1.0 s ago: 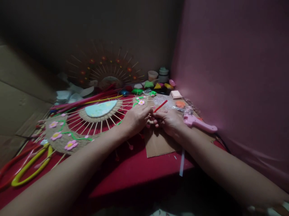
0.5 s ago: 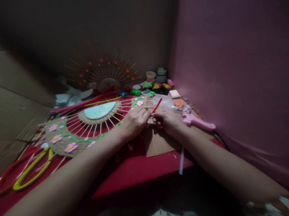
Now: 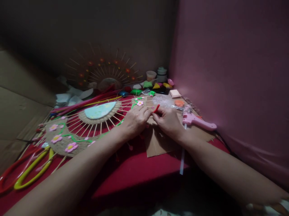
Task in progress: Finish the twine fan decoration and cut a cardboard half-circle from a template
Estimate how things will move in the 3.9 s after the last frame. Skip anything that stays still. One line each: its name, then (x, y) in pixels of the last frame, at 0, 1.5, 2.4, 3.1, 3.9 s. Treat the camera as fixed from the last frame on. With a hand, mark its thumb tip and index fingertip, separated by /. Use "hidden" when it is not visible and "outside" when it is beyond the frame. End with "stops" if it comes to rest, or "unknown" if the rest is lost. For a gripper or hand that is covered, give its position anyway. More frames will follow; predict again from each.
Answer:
short red pipe cleaner: (156, 109) (157, 110) (151, 112) (152, 113) (154, 118)
left hand: (150, 117)/(151, 113) (150, 119)/(150, 119) (145, 111)/(146, 114) (148, 118)/(151, 117) (35, 155)/(32, 156)

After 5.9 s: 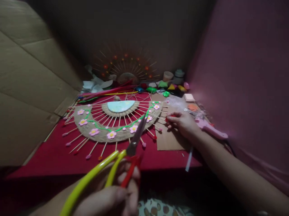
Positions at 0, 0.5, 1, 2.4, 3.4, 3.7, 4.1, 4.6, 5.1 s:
scissors with red and yellow handles: hidden (158, 139) (165, 138) (169, 139) stops
short red pipe cleaner: (167, 119) (167, 119) (168, 119) (182, 136) (182, 136) (185, 130) (189, 121) (174, 116) (168, 118)
right hand: (166, 118)/(167, 117) (167, 117)/(167, 117) (168, 118)/(167, 118) (187, 99)/(185, 94) (192, 119)/(192, 116) (184, 137)/(180, 137) (186, 122)/(188, 124) (175, 117)/(173, 116) (168, 119)/(167, 115)

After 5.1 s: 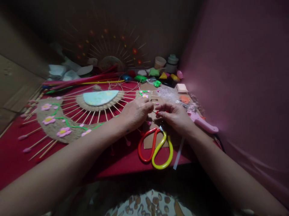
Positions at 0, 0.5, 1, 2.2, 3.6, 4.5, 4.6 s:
right hand: (157, 113)/(156, 109) (157, 113)/(156, 112) (157, 113)/(154, 112) (155, 112)/(155, 117) (158, 111)/(157, 112) (154, 113)/(153, 111) (154, 113)/(153, 111)

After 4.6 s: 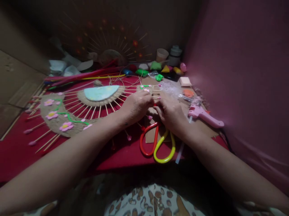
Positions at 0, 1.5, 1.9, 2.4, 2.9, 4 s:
twine fan decoration with pink flowers: (101, 109) (101, 110) (102, 110) (101, 109) (104, 105) (107, 104)
short red pipe cleaner: (155, 105) (155, 106) (162, 102) (171, 96) (172, 85) (162, 90)
left hand: (154, 102)/(151, 106) (154, 105)/(153, 106) (157, 109)/(156, 107) (152, 107)/(151, 109) (147, 96)/(146, 100) (158, 95)/(158, 94)
right hand: (156, 107)/(155, 105) (159, 107)/(156, 107) (159, 109)/(156, 107) (173, 96)/(171, 90) (172, 87)/(169, 79) (160, 93)/(160, 89)

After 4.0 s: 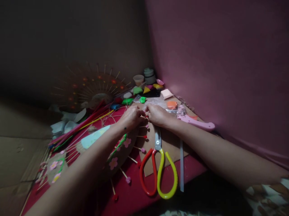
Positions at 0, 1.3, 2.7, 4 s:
left hand: (146, 118)/(146, 117) (146, 118)/(144, 119) (144, 117)/(146, 118) (142, 112)/(144, 113)

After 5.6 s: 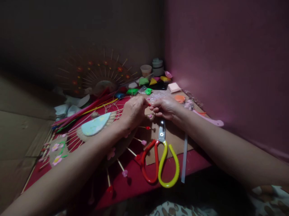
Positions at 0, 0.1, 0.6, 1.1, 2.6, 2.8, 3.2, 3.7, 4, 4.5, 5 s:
twine fan decoration with pink flowers: (99, 139) (99, 139) (99, 137) (98, 138) (106, 141) (106, 141) (106, 141) (106, 141) (106, 141) (106, 141) (105, 145)
left hand: (148, 105)/(147, 107) (147, 104)/(146, 106) (146, 101)/(147, 103) (145, 101)/(146, 101) (90, 103)/(92, 102) (58, 117)/(58, 116) (44, 132)/(46, 130) (54, 129)/(57, 128) (51, 130)/(53, 127) (39, 132)/(44, 129) (6, 139)/(11, 135)

